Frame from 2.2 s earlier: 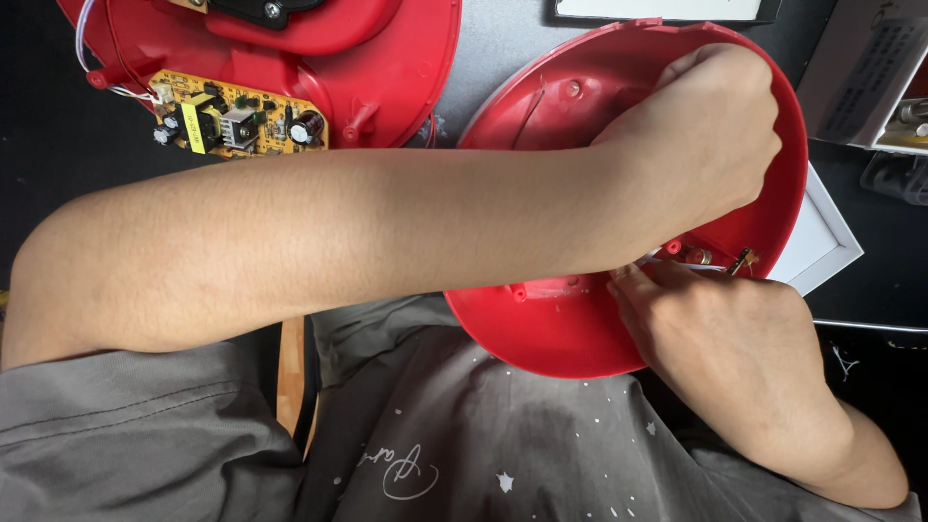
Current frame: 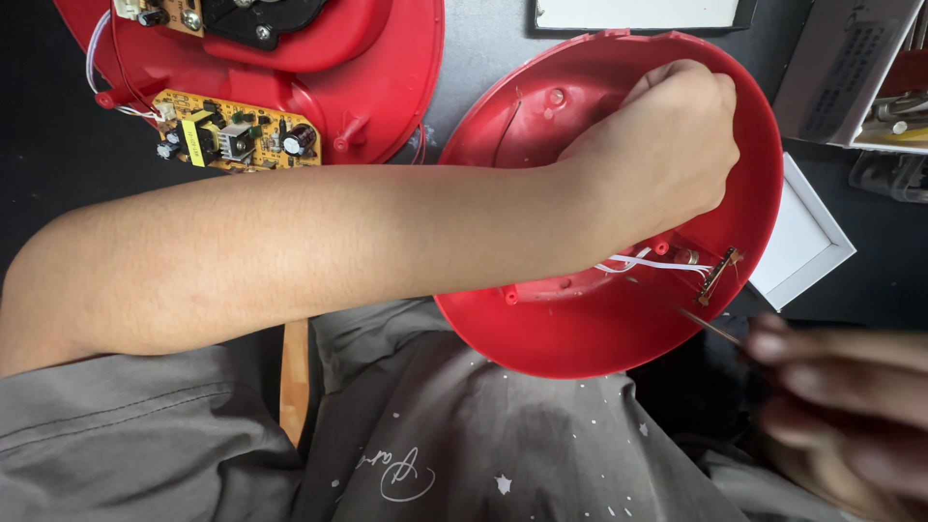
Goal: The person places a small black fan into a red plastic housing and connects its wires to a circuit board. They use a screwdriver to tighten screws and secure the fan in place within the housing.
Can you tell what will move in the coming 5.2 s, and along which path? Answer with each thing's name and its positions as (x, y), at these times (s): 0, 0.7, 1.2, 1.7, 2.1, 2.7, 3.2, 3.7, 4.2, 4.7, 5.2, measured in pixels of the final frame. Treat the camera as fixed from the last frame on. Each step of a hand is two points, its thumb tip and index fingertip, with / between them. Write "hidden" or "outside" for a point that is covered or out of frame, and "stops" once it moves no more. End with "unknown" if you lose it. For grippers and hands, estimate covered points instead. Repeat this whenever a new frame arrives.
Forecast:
screwdriver: (747, 349) (686, 299) (680, 298) (664, 293) (658, 294) (679, 308) (667, 305) (676, 321) (676, 325) (638, 300) (640, 298)
right hand: (802, 413)/(794, 354) (686, 316)/(710, 329) (680, 329)/(703, 334) (692, 355)/(682, 340) (683, 353)/(657, 331) (695, 336)/(654, 317) (643, 336)/(660, 322) (695, 308)/(639, 319) (682, 345)/(639, 333) (651, 336)/(632, 327) (652, 328)/(642, 322)

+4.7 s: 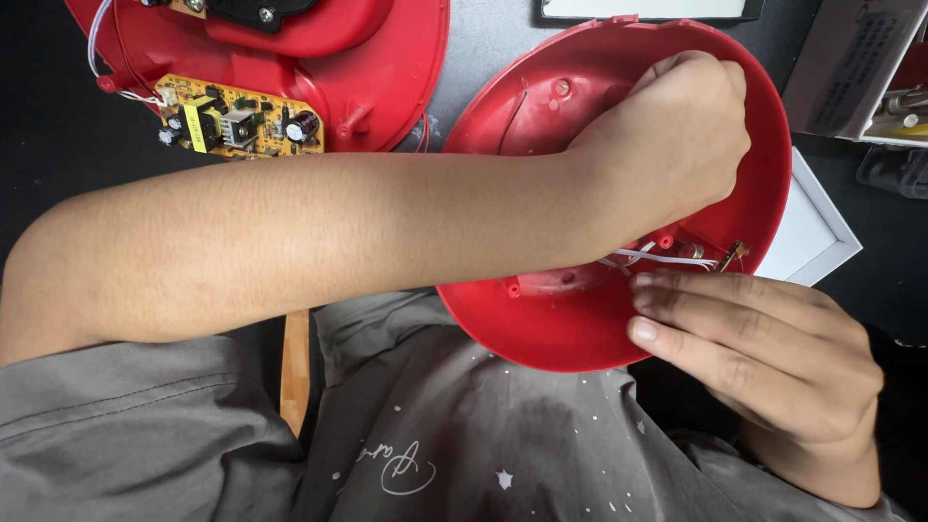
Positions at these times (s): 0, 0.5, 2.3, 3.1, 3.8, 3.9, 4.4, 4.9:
red plastic bowl-shaped housing: (615, 196) (615, 194) (610, 209) (595, 203) stops
small black fan: hidden hidden (638, 181) (604, 205) (603, 208) stops
screwdriver: (641, 297) (643, 296) hidden (861, 243) (857, 221) stops
left hand: (647, 149)/(621, 156) (653, 142)/(625, 152) (594, 28)/(571, 129) (562, 66)/(576, 88) (561, 90)/(575, 89) (557, 86)/(569, 100) (575, 78)/(571, 129) (582, 69)/(569, 130)
right hand: (654, 334)/(635, 325) (654, 326)/(644, 320) (776, 326)/(742, 284) (666, 195)/(660, 155) (679, 194)/(643, 151) (687, 197)/(642, 159) (701, 201)/(644, 168) (668, 197)/(649, 175)

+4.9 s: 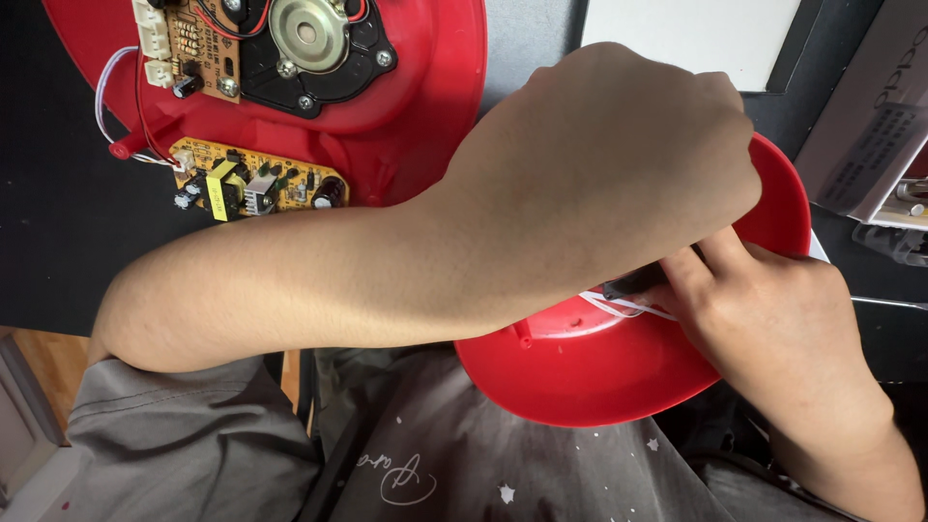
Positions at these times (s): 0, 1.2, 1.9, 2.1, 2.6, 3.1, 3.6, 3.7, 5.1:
small black fan: (637, 276) (663, 226) (664, 226) (661, 227) (662, 248) stops
screwdriver: (882, 302) (885, 304) (894, 305) (894, 311) (927, 159) outside outside outside outside
left hand: (629, 138)/(614, 200) (616, 336)/(625, 285) (610, 337)/(631, 290) (612, 337)/(636, 286) (621, 333)/(656, 293) (629, 331)/(652, 287) (629, 329)/(652, 287) stops
right hand: (692, 250)/(674, 228) (697, 248)/(651, 194) (712, 258)/(653, 196) (720, 263)/(652, 199) (754, 42)/(732, 30) (646, 65)/(635, 32) (644, 76)/(596, 83) (647, 80)/(595, 81) (664, 35)/(672, 20)

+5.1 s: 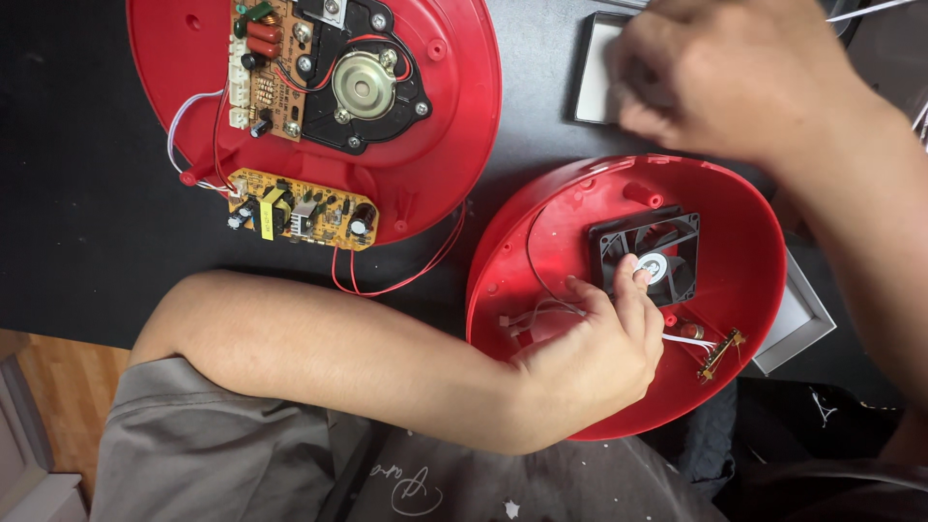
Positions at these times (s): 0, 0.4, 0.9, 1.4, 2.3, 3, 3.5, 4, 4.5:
small black fan: (647, 262) (645, 263) (643, 249) (644, 235) hidden (615, 267) hidden hidden hidden
screwdriver: (858, 12) hidden hidden hidden (735, 207) (813, 221) (813, 238) (785, 213) (771, 219)
left hand: (621, 333)/(647, 298) (623, 334)/(644, 296) (596, 350)/(604, 326) (602, 341)/(607, 317) (606, 338)/(615, 315) (616, 338)/(637, 306) (613, 332)/(629, 305) (616, 329)/(620, 308) (614, 332)/(619, 308)
right hand: (647, 82)/(654, 70) (831, 134)/(820, 135) (635, 337)/(625, 300) (622, 315)/(600, 279) (578, 226)/(583, 249) (608, 248)/(573, 233) (617, 231)/(617, 257) (588, 244)/(635, 257) (584, 247)/(627, 264)

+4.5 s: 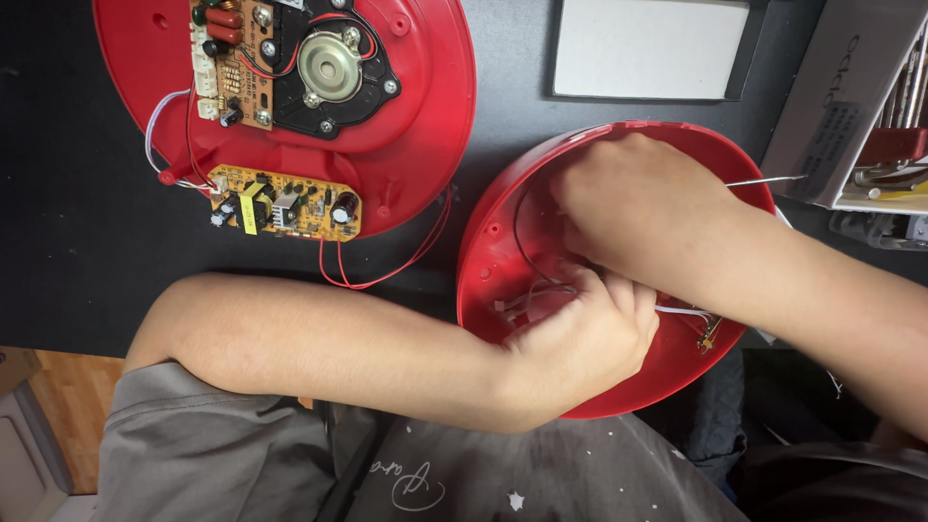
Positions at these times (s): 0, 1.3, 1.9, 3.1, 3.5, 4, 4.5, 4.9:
small black fan: hidden (659, 212) hidden (629, 214) (638, 229) (690, 196) stops
screwdriver: (754, 181) (677, 168) (714, 171) (860, 281) (868, 331) (877, 388) (884, 361) hidden
left hand: (606, 308)/(610, 285) (580, 313)/(549, 329) (572, 318)/(562, 331) (594, 317)/(591, 309) (648, 308)/(647, 315) (740, 267)/(736, 325) (751, 256)/(711, 324) (659, 224)/(655, 268)
right hand: (571, 226)/(615, 240) (584, 217)/(567, 253) (604, 200)/(584, 240) (600, 227)/(639, 251) (746, 319)/(731, 328) (750, 350)/(817, 407) (786, 292)/(853, 364) (817, 301)/(789, 278)

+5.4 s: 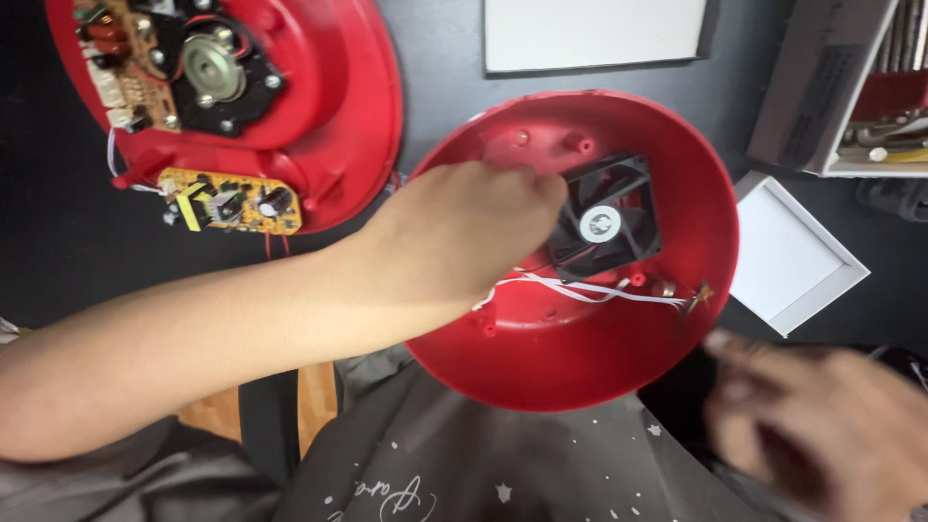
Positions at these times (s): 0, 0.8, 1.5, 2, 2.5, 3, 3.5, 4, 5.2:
screwdriver: hidden (772, 380) (772, 376) (771, 376) (771, 371) (773, 369) (771, 368) (768, 364) (762, 358)
left hand: (461, 222)/(511, 224) (497, 188)/(533, 189) (498, 195)/(516, 206) (502, 187)/(520, 196) (504, 188)/(522, 199) (499, 195)/(535, 206) (499, 190)/(522, 201) (497, 185)/(520, 188) (478, 179)/(502, 184)
right hand: (734, 368)/(721, 394) (677, 461)/(662, 461) (671, 455)/(661, 449) (669, 448)/(663, 446) (668, 445)/(659, 442) (676, 448)/(659, 438) (671, 434)/(660, 431) (662, 434)/(660, 429) (661, 428)/(648, 417)

